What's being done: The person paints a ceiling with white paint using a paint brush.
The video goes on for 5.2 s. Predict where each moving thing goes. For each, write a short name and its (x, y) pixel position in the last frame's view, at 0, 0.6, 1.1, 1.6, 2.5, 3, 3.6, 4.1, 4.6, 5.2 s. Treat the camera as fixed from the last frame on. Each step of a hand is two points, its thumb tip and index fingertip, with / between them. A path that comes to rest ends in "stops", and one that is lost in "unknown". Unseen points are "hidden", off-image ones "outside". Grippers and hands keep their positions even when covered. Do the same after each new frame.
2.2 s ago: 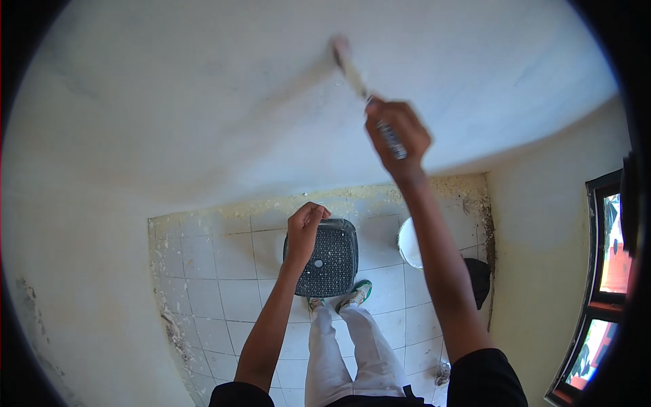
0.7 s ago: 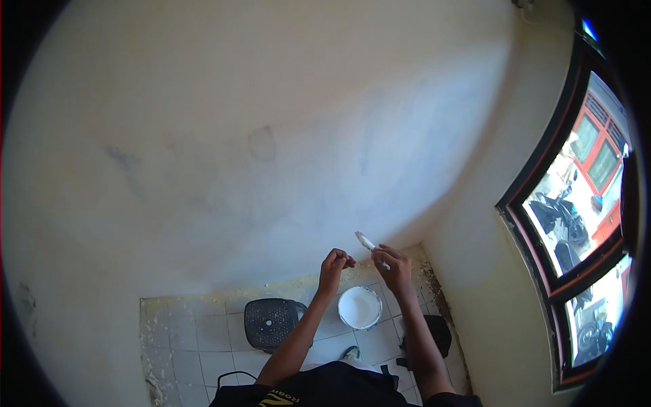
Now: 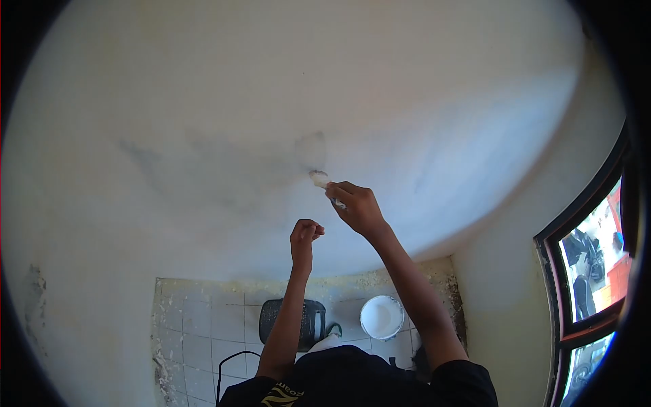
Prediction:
paint brush with blue-white handle: (329, 187) (322, 162) (316, 172) (309, 188) (309, 196) (326, 128) (319, 199) (305, 148) (313, 169) (322, 190)
left hand: (314, 227)/(318, 226) (311, 210)/(314, 209) (299, 213)/(302, 212) (295, 215)/(298, 214) (291, 213)/(293, 211) (298, 207)/(301, 206) (296, 208)/(299, 207) (293, 212)/(296, 211) (293, 220)/(295, 218) (301, 217)/(303, 215)
right hand: (334, 198)/(332, 191) (329, 184)/(328, 184) (323, 190)/(318, 186) (316, 206)/(314, 204) (318, 208)/(316, 204) (334, 138)/(333, 136) (328, 218)/(324, 214) (307, 171)/(310, 175) (321, 184)/(316, 179) (326, 212)/(325, 210)

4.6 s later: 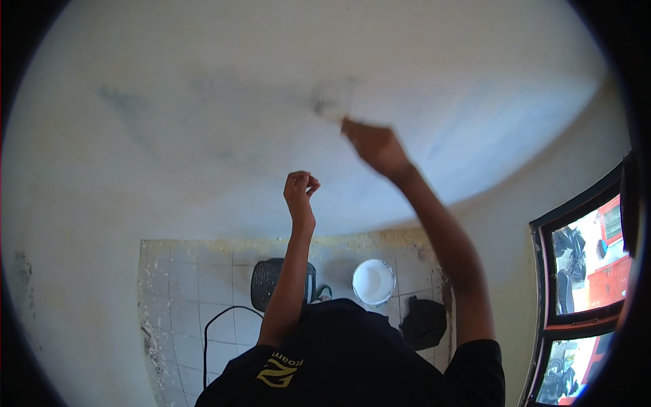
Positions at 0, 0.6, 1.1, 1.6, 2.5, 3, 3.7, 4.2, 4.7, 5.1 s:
paint brush with blue-white handle: (343, 120) (345, 145) (395, 72) (349, 137) (371, 23) (349, 79) (372, 48) (378, 53) (397, 39) (474, 33)
left hand: (305, 177)/(308, 175) (314, 174)/(316, 172) (318, 172)/(322, 170) (311, 173)/(314, 171) (298, 171)/(302, 169) (297, 171)/(301, 168) (299, 173)/(303, 171) (301, 171)/(304, 168) (311, 173)/(315, 171) (316, 175)/(319, 173)
right hand: (350, 138)/(346, 131) (347, 170)/(348, 168) (398, 95)/(396, 93) (359, 153)/(355, 149) (383, 43)/(377, 33) (355, 93)/(357, 84) (379, 72)/(382, 66) (383, 72)/(388, 67) (399, 59)/(405, 55) (481, 49)/(488, 47)

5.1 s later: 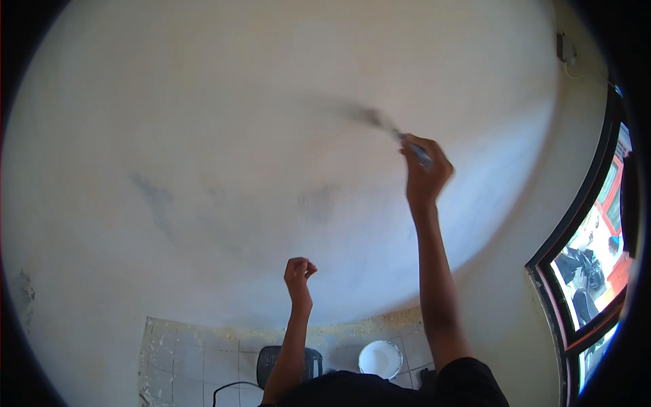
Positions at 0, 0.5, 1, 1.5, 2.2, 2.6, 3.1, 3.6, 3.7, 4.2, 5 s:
paint brush with blue-white handle: (397, 133) (405, 141) (392, 223) (437, 277) (448, 292) (431, 318) (419, 338) (389, 361) (384, 362) (373, 363) (371, 363)
left hand: (304, 263)/(307, 262) (318, 265)/(321, 264) (347, 266)/(349, 266) (390, 295)/(393, 298) (409, 307)/(412, 309) (418, 312)/(410, 312) (397, 337)/(393, 335) (356, 365)/(356, 363) stops
right hand: (404, 144)/(408, 141) (413, 151)/(418, 145) (399, 231)/(402, 225) (449, 284)/(446, 284) (461, 298)/(458, 299) (442, 324)/(441, 323) (427, 340)/(427, 340) (393, 360)/(392, 360) (387, 362)/(386, 361) (374, 363)/(374, 362) (372, 363)/(373, 363)

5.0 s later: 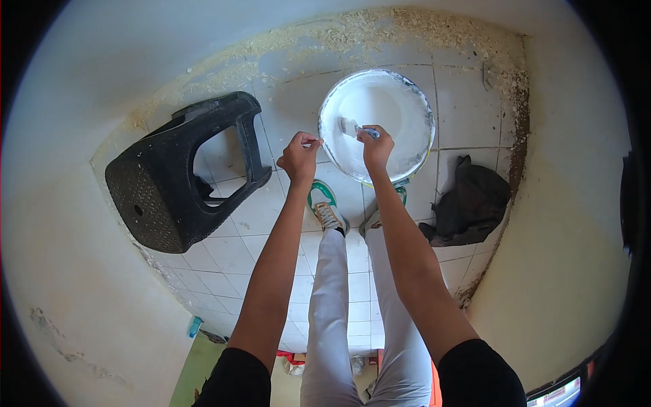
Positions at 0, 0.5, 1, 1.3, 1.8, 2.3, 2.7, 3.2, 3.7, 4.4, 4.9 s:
paint brush with blue-white handle: (358, 129) (365, 136) (371, 128) (383, 127) (401, 134) (396, 126) (395, 128) (391, 132) (394, 132) (409, 139) (568, 275)
left hand: (320, 141)/(312, 142) (320, 142)/(312, 143) (321, 142)/(312, 146) (321, 142)/(313, 146) (323, 133)/(316, 132) (346, 111)/(341, 108) (349, 121)/(344, 118) (349, 128)/(343, 124) (344, 133)/(340, 130) (338, 144)/(332, 141) (332, 299)/(299, 309)
right hand: (361, 131)/(362, 129) (369, 142)/(372, 137) (375, 139)/(376, 130) (389, 138)/(392, 129) (404, 155)/(407, 149) (396, 147)/(401, 140) (397, 145)/(400, 139) (393, 147)/(396, 140) (396, 142)/(398, 137) (419, 147)/(420, 145) (590, 273)/(580, 263)

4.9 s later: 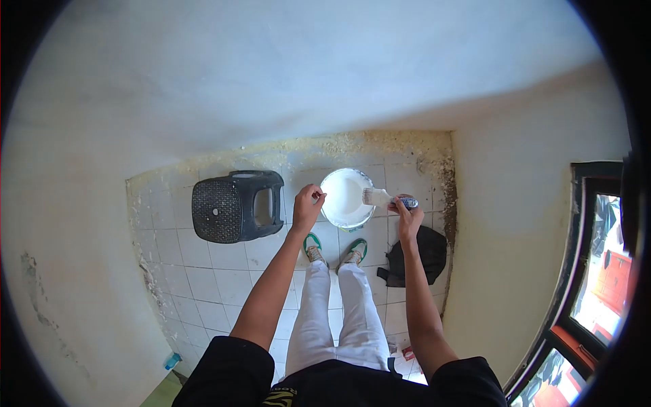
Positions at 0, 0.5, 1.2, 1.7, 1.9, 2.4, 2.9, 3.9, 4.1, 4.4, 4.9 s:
paint brush with blue-white handle: (389, 200) (375, 201) (431, 210) outside hidden hidden hidden hidden hidden hidden hidden
left hand: (325, 196)/(320, 195) (333, 212)/(329, 211) (315, 223)/(306, 222) (155, 125)/(170, 126) (57, 78)/(68, 79) unknown
right hand: (398, 198)/(396, 199) (380, 202)/(379, 203) (452, 219)/(450, 214) unknown

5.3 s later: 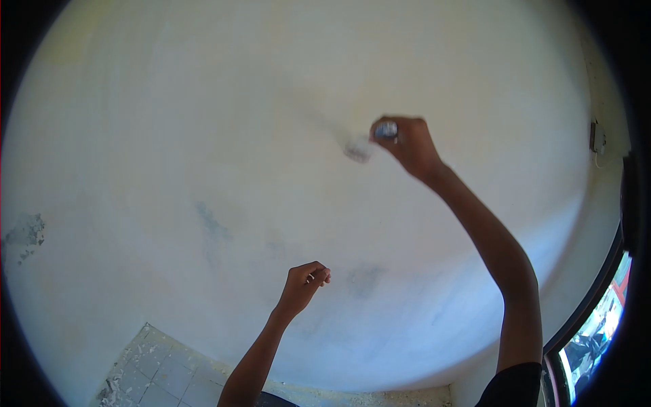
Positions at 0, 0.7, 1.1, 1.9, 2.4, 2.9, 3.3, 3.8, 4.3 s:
paint brush with blue-white handle: (370, 140) (381, 169) (418, 113) (455, 137) (446, 180) (433, 237) (437, 164) (469, 155) (423, 200)
left hand: (327, 271)/(328, 279) (336, 273)/(336, 282) (348, 265)/(348, 274) (356, 275)/(356, 283) (365, 280)/(364, 288) (366, 278)/(365, 286) (374, 279)/(372, 288) (372, 280)/(371, 287) (360, 282)/(360, 289)
right hand: (375, 138)/(378, 132) (386, 172)/(386, 166) (415, 123)/(416, 118) (451, 153)/(451, 146) (454, 181)/(455, 175) (438, 235)/(437, 231) (442, 178)/(443, 173) (468, 164)/(469, 158) (428, 204)/(429, 198)

